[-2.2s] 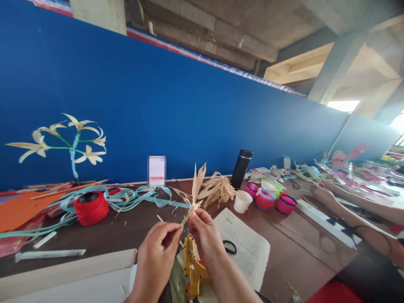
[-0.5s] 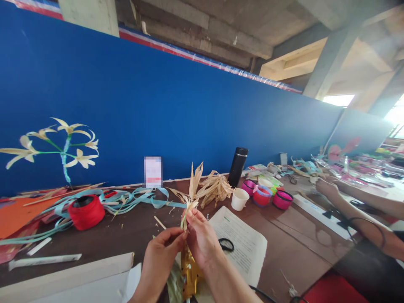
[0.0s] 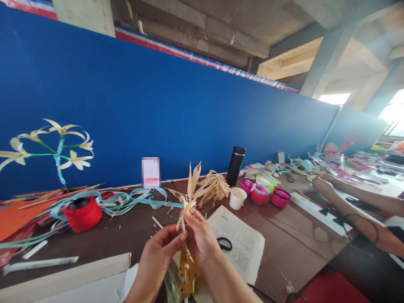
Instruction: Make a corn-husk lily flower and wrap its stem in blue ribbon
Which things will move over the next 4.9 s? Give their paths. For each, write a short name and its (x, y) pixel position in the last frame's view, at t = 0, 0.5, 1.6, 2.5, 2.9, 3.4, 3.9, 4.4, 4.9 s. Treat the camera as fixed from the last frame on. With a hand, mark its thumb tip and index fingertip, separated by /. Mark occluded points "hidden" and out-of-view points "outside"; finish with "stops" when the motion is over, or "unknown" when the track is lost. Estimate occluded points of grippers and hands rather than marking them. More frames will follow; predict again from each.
left hand: (186, 234)/(186, 229) (185, 232)/(184, 235) (164, 231)/(172, 224) (180, 226)/(176, 223) (178, 228)/(180, 224) (177, 236)/(183, 231) (184, 242)/(187, 229) (185, 232)/(188, 233) (184, 237)/(186, 234)

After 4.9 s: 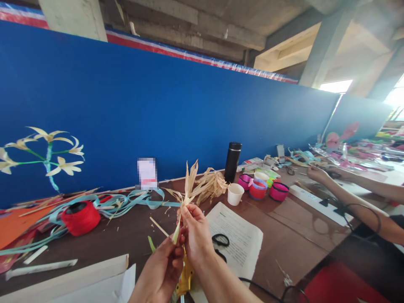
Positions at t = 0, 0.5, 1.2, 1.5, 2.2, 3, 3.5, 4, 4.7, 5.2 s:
left hand: (179, 236)/(181, 232) (181, 230)/(181, 227) (179, 230)/(176, 230) (178, 229)/(177, 229) (173, 230)/(172, 228) (173, 225)/(177, 227) (177, 233)/(184, 231) (177, 235)/(178, 230) (174, 223)/(173, 227) (167, 238)/(171, 230)

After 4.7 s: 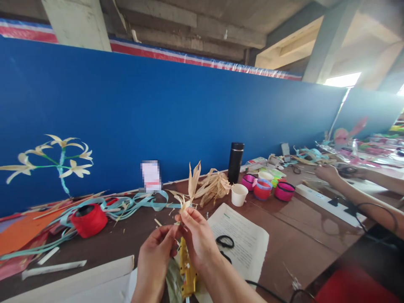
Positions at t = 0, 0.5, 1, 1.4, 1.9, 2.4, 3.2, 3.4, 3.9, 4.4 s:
left hand: (177, 224)/(177, 229) (170, 240)/(174, 232) (172, 253)/(185, 243) (180, 250)/(183, 241) (175, 239)/(173, 234) (178, 248)/(185, 240) (177, 235)/(173, 232) (170, 233)/(171, 228) (171, 244)/(179, 231) (180, 242)/(181, 235)

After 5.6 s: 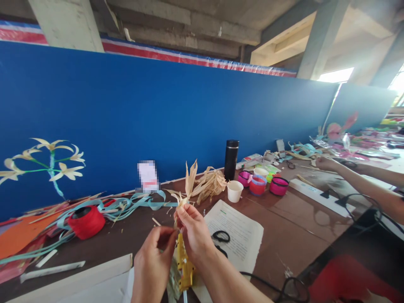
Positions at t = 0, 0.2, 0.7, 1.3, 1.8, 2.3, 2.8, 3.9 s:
left hand: (176, 233)/(172, 233) (170, 230)/(170, 224) (167, 239)/(174, 227) (179, 235)/(178, 232) (166, 228)/(169, 220) (171, 231)/(173, 223) (170, 229)/(171, 224) (171, 226)/(171, 224)

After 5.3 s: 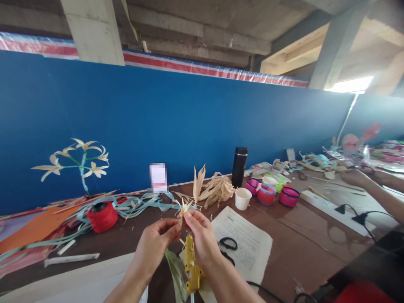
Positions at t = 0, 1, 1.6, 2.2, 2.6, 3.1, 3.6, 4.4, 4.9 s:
corn-husk lily flower: (184, 210) (178, 217) (174, 226) (169, 229) (167, 231) (168, 231) (171, 233) (168, 227) (168, 226)
left hand: (183, 223)/(183, 223) (176, 226)/(176, 221) (175, 230)/(175, 228) (157, 223)/(161, 233) (157, 224)/(157, 236) (157, 223)/(155, 237) (156, 219)/(161, 224) (165, 224)/(164, 237) (163, 223)/(159, 239)
right hand: (187, 213)/(184, 219) (180, 224)/(178, 223) (181, 227)/(177, 230) (178, 230)/(175, 233) (175, 231)/(171, 236) (175, 230)/(171, 234) (183, 229)/(175, 230) (178, 229)/(174, 234) (178, 229)/(175, 232)

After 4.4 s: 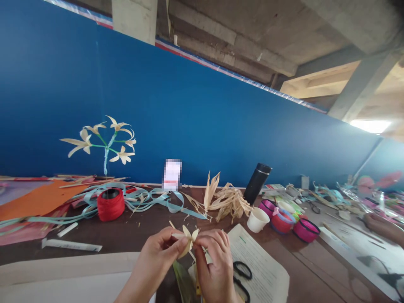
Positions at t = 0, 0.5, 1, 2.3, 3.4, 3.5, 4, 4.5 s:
corn-husk lily flower: (190, 239) (191, 239) (191, 240) (187, 251) (185, 250) (185, 249) (200, 229) (211, 224)
left hand: (190, 236)/(184, 250) (189, 236)/(181, 253) (187, 234)/(183, 248) (191, 246)/(188, 248) (194, 248)/(186, 250) (194, 246)/(188, 248) (174, 221)/(176, 218) (180, 226)/(178, 222)
right hand: (199, 243)/(196, 249) (199, 243)/(197, 248) (198, 246)/(195, 248) (190, 248)/(189, 254) (189, 249)/(189, 260) (189, 249)/(188, 258) (201, 237)/(201, 239) (209, 230)/(208, 235)

